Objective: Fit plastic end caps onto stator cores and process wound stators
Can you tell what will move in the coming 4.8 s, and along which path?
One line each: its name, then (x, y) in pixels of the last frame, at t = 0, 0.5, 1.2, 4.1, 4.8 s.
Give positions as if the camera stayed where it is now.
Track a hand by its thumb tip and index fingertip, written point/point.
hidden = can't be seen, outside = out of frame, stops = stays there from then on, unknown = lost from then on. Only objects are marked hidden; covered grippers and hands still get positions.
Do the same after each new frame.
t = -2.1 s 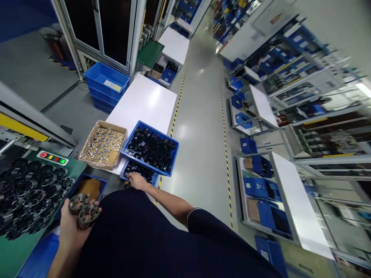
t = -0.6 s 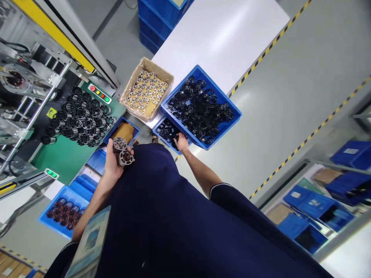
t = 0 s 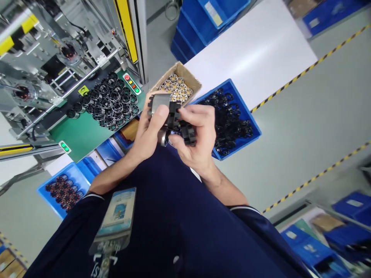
pair of steel stator cores: (161, 114) (144, 129) (147, 128) (123, 123) (116, 142)
black plastic end caps: (183, 127) (171, 135) (179, 137) (142, 137) hidden
left hand: (160, 105)/(168, 98) (144, 121)/(161, 116) (150, 119)/(168, 120) (103, 114)/(145, 108) (114, 134)/(124, 133)
right hand: (167, 139)/(177, 108) (159, 145)/(158, 110) (162, 151)/(170, 105) (139, 155)/(131, 127) (114, 143)/(104, 122)

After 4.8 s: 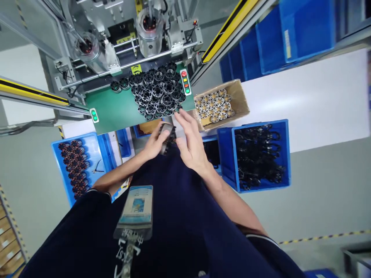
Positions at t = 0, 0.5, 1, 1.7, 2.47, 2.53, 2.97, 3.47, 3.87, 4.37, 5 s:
pair of steel stator cores: (168, 136) (128, 114) (127, 111) (122, 95) (120, 92) stops
pair of steel stator cores: hidden hidden hidden hidden hidden hidden (197, 112) (217, 117) (242, 150) (309, 144) (296, 149)
black plastic end caps: hidden hidden hidden hidden (235, 157) (235, 157) (238, 149) (258, 152) (300, 158) (337, 177) (328, 181)
left hand: (169, 127)/(170, 128) (134, 117)/(131, 110) (130, 115)/(129, 111) (128, 101)/(122, 95) (213, 120)/(215, 119) (210, 118)/(210, 116) (204, 119)/(202, 115) (213, 120)/(218, 114) (251, 135)/(244, 145) (337, 166)/(312, 116) (325, 156)/(302, 129)
right hand: (175, 139)/(172, 112) (170, 151)/(166, 143) (176, 151)/(176, 144) (187, 154)/(187, 149) (232, 158)/(237, 154) (232, 157)/(237, 153) (231, 152)/(232, 146) (254, 149)/(253, 146) (295, 156)/(292, 150) (306, 181)/(321, 171) (295, 182)/outside

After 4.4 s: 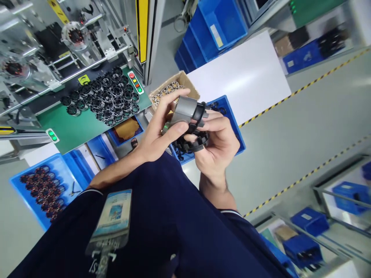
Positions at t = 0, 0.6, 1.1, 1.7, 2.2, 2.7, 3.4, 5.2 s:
pair of steel stator cores: (183, 113) (175, 119) (175, 124) (159, 127) (156, 118) (157, 121) (160, 125) (146, 143)
black plastic end caps: (198, 131) (190, 136) (189, 142) (194, 136) (173, 129) (168, 137) (167, 143) hidden
left hand: (188, 123)/(186, 92) (182, 119)/(178, 103) (180, 125)/(173, 106) (160, 104)/(169, 102) (143, 86)/(165, 93) unknown
right hand: (184, 140)/(192, 130) (177, 144)/(203, 109) (169, 141)/(194, 110) (180, 125)/(173, 112) (170, 149)/(175, 124) (160, 154)/(167, 135) (163, 160)/(171, 134) (173, 142)/(171, 141)

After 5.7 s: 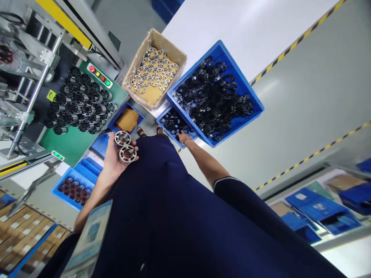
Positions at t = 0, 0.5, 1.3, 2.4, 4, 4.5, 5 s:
pair of steel stator cores: (125, 146) (125, 147) hidden (6, 196) hidden hidden hidden
black plastic end caps: hidden (180, 133) (81, 177) (71, 179) (88, 170) (84, 170) hidden
right hand: (173, 141)/(175, 136) (170, 132)/(174, 129) (92, 177)/(38, 153) (91, 184)/(35, 174) (100, 182)/(74, 166) (99, 196)/(70, 172) (30, 209)/(18, 164)

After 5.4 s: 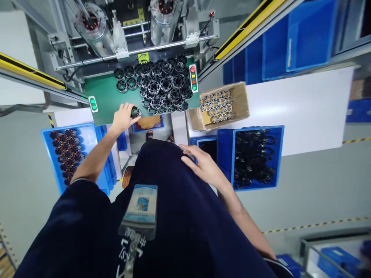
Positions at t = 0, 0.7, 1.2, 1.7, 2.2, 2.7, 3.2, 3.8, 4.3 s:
pair of steel stator cores: (133, 113) (129, 93) stops
pair of steel stator cores: hidden hidden hidden hidden (207, 101) (206, 101) (232, 105) (330, 145) (332, 158)
black plastic end caps: hidden hidden hidden hidden (230, 156) (233, 157) (254, 163) (359, 185) (324, 180)
left hand: (141, 117)/(134, 109) (138, 99)/(133, 90) (146, 106)/(136, 99) (220, 119)/(218, 119) (211, 112)/(208, 107) (214, 111)/(208, 108) (230, 108)/(232, 105) (354, 155)/(331, 123) (342, 168)/(351, 134)
right hand: (181, 157)/(176, 146) (170, 158)/(167, 149) (210, 152)/(207, 149) (227, 156)/(233, 152) (224, 160)/(225, 155) (231, 159)/(229, 153) (257, 159)/(248, 155) (326, 181)/outside (268, 171)/outside

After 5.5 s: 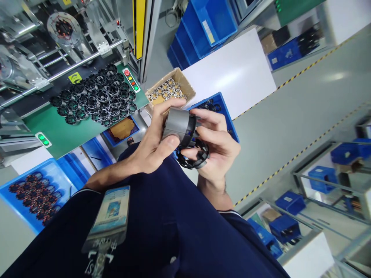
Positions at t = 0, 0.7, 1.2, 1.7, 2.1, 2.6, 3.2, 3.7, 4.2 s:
pair of steel stator cores: (176, 127) (164, 132) (154, 121) (160, 123) (154, 126) (163, 124) (163, 123) (166, 124) (156, 146)
black plastic end caps: (192, 147) (196, 142) (190, 130) (171, 140) (169, 143) (174, 140) (173, 141) (182, 133) hidden
left hand: (178, 115)/(172, 104) (165, 112)/(169, 109) (148, 84)/(166, 106) (151, 84)/(169, 92) (163, 91)/(169, 111) (169, 90)/(180, 103) (166, 91)/(174, 103) (166, 102)/(171, 111) (148, 126)/(165, 128)
right hand: (175, 158)/(197, 132) (183, 133)/(177, 114) (184, 148)/(189, 120) (163, 163)/(174, 136) (162, 159)/(167, 148) unknown

